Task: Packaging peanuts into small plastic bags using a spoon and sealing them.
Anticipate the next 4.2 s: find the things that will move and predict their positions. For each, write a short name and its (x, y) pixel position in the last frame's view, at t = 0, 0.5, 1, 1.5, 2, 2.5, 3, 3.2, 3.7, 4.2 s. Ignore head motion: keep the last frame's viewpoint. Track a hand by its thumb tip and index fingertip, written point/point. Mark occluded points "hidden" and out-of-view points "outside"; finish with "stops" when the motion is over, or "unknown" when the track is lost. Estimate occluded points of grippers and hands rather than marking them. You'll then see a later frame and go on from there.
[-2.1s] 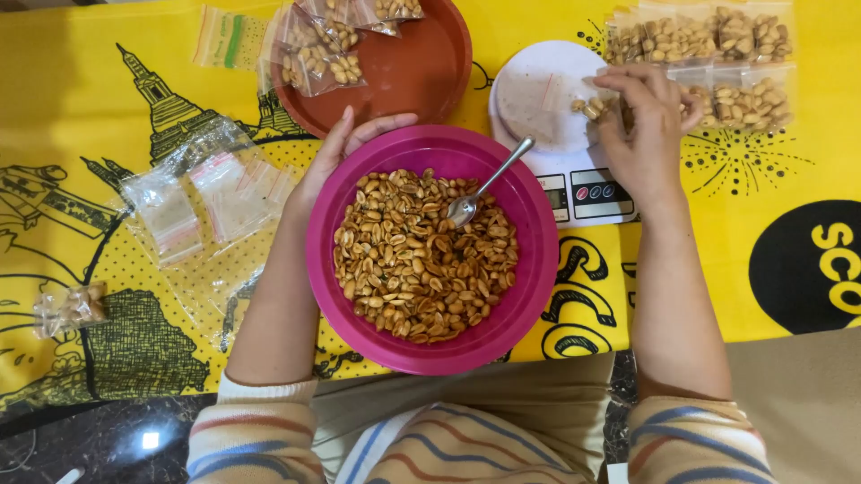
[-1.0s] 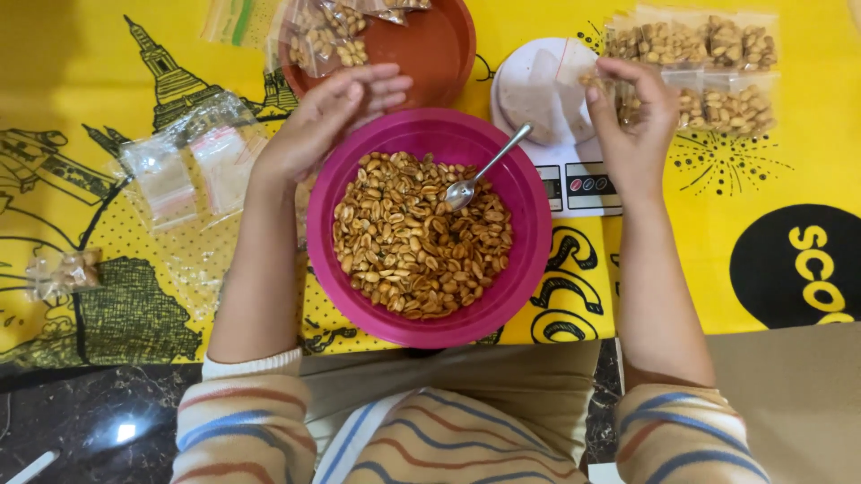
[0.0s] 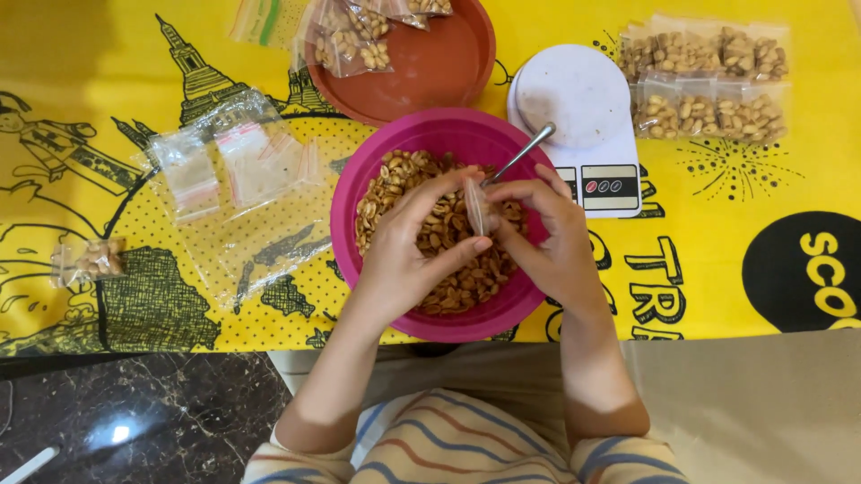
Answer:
small clear zip bag with peanuts: (480, 208) (476, 222) (471, 220) (477, 224) (480, 225) (478, 221) (476, 218) (456, 202) (388, 179) (393, 190)
small metal spoon: (509, 165) (509, 165) (509, 165) (509, 165) (509, 165) (509, 165) (509, 165) (509, 165) (502, 180) (504, 197)
left hand: (489, 240)/(476, 176) (494, 255)/(487, 186) (487, 239)/(475, 190) (483, 255)/(487, 199) (491, 252)/(494, 202) (490, 250)/(492, 196) (494, 240)/(490, 197) (477, 224)/(474, 178) (407, 195)/(398, 156) (414, 206)/(405, 167)
right hand: (495, 219)/(489, 203) (476, 239)/(479, 221) (500, 220)/(492, 205) (492, 224)/(492, 226) (486, 230)/(482, 232) (484, 228)/(482, 236) (516, 218)/(493, 216) (557, 188)/(538, 178) (533, 164)/(534, 131) (531, 180)/(525, 156)

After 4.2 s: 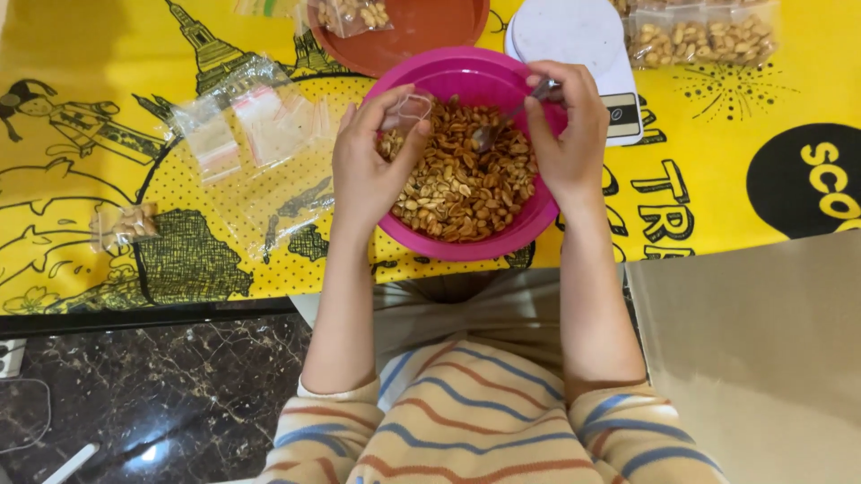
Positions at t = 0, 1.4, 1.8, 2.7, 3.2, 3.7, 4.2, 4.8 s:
small clear zip bag with peanuts: (408, 112) (404, 109) (394, 100) stops
small metal spoon: (511, 116) (462, 170) (454, 177) (464, 166) (457, 179) (453, 180) (468, 160) (448, 169)
left hand: (429, 123)/(417, 90) (426, 122)/(414, 87) (406, 111)/(399, 77) stops
right hand: (536, 93)/(529, 66) (497, 145)/(484, 149) (487, 148)/(478, 158) (498, 145)/(484, 153) (481, 159)/(467, 169) (480, 162)/(467, 170) (505, 133)/(492, 147) (477, 168)/(460, 169)

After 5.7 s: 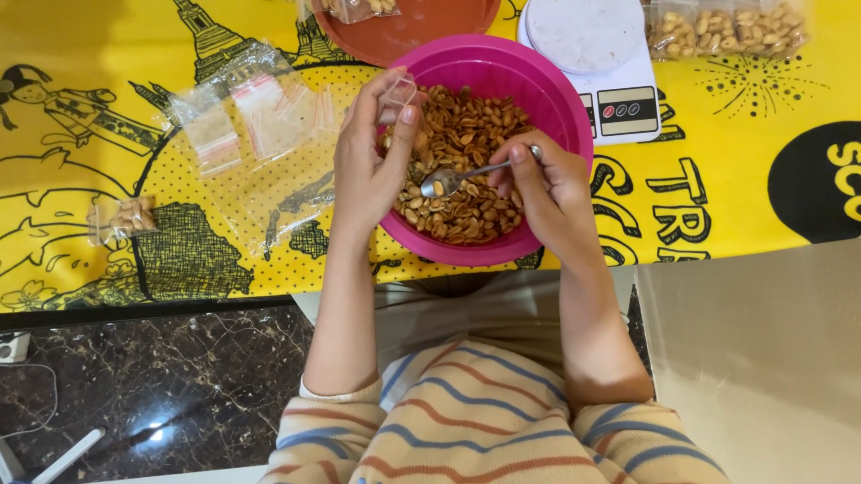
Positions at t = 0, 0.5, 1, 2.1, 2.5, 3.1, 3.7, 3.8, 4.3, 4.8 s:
small clear zip bag with peanuts: (400, 97) (400, 97) (400, 98) (409, 104) (430, 123) (442, 133) (431, 129) stops
small metal spoon: (476, 171) (466, 170) (462, 180) (480, 176) (520, 149) (513, 136) (540, 186) (528, 190) (508, 196) (487, 201)
left hand: (411, 110)/(403, 72) (411, 111)/(401, 73) (411, 112)/(401, 74) (429, 121)/(418, 74) (445, 141)/(437, 93) (464, 156)/(448, 106) (457, 149)/(441, 100) stops
right hand: (514, 151)/(494, 165) (507, 166)/(484, 170) (501, 173)/(481, 181) (527, 142)/(505, 162) (593, 132)/(565, 143) (555, 149)/(531, 146) (578, 158)/(550, 172) (545, 158)/(531, 171) (521, 162)/(512, 175) (503, 174)/(490, 189)

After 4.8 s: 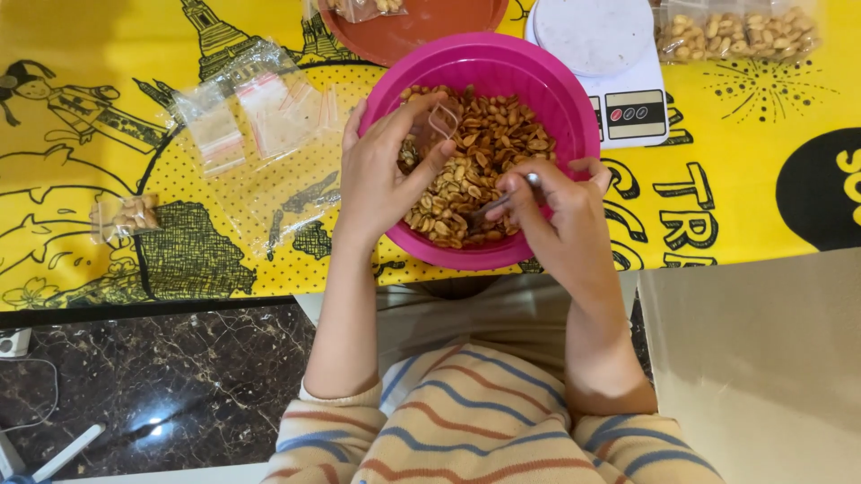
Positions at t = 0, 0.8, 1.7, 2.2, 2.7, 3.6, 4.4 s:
small clear zip bag with peanuts: (436, 126) (418, 109) (421, 112) (424, 111) (425, 112) (442, 129) (421, 109)
small metal spoon: (494, 204) (479, 199) (481, 196) (471, 196) (519, 165) (522, 131) (506, 152)
left hand: (462, 145)/(445, 98) (435, 124)/(426, 81) (439, 127)/(428, 83) (439, 126)/(431, 81) (443, 129)/(433, 82) (465, 151)/(450, 102) (435, 126)/(427, 75)
right hand: (510, 177)/(497, 192) (521, 197)/(488, 192) (517, 189)/(497, 199) (512, 187)/(488, 194) (575, 157)/(552, 164) (575, 160)/(545, 150) (529, 151)/(513, 147)

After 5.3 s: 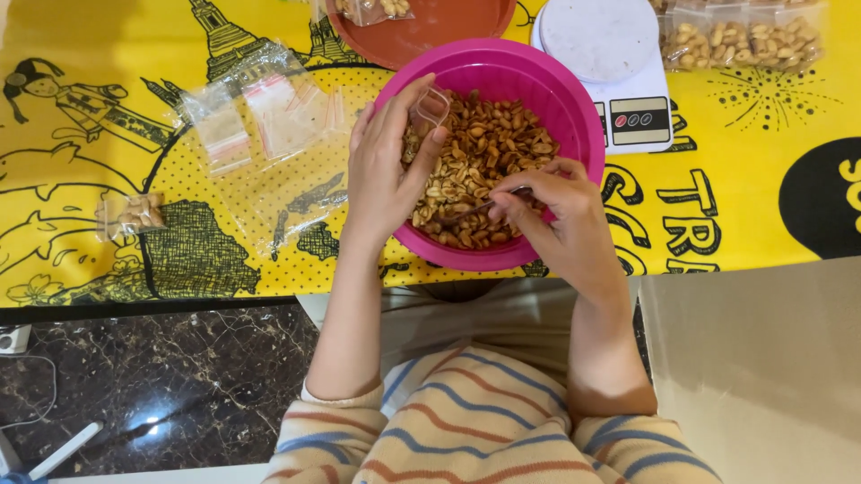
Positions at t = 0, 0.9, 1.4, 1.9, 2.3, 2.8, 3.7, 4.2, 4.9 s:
small clear zip bag with peanuts: (428, 113) (428, 115) (430, 115) (431, 116) (434, 116) (442, 124) (449, 133) (442, 129) (445, 127)
small metal spoon: (478, 210) (549, 142) (529, 161) (512, 159) (522, 150) (554, 137) (523, 137) (561, 138) (526, 170)
left hand: (445, 129)/(433, 80) (445, 131)/(433, 84) (447, 133)/(434, 83) (448, 132)/(435, 85) (448, 133)/(437, 84) (459, 141)/(448, 94) (475, 156)/(459, 105) (465, 148)/(446, 97) (465, 148)/(450, 101)
right hand: (496, 200)/(491, 196) (594, 128)/(579, 137) (551, 161)/(539, 158) (536, 154)/(527, 153) (550, 146)/(539, 147) (592, 142)/(586, 142) (564, 160)/(544, 154) (603, 142)/(592, 140) (566, 169)/(562, 171)

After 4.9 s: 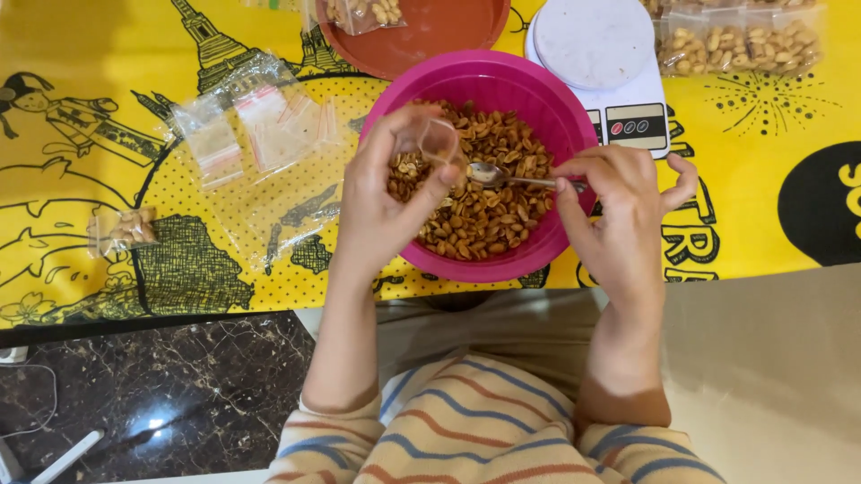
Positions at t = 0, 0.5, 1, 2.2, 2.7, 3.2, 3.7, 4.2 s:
small clear zip bag with peanuts: (435, 142) (496, 183) (503, 170) (641, 34) (623, 38) stops
left hand: (456, 162)/(440, 114) (502, 211)/(484, 154) (491, 196)/(486, 158) (483, 119)/(475, 91) (462, 120)/(451, 85) (463, 121)/(450, 88) stops
right hand: (561, 179)/(557, 181) (501, 208)/(498, 190) (497, 211)/(507, 169) (643, 45)/(642, 35) (712, 23)/outside (684, 39)/(686, 18) (599, 73)/(624, 43) (616, 63)/(642, 35)

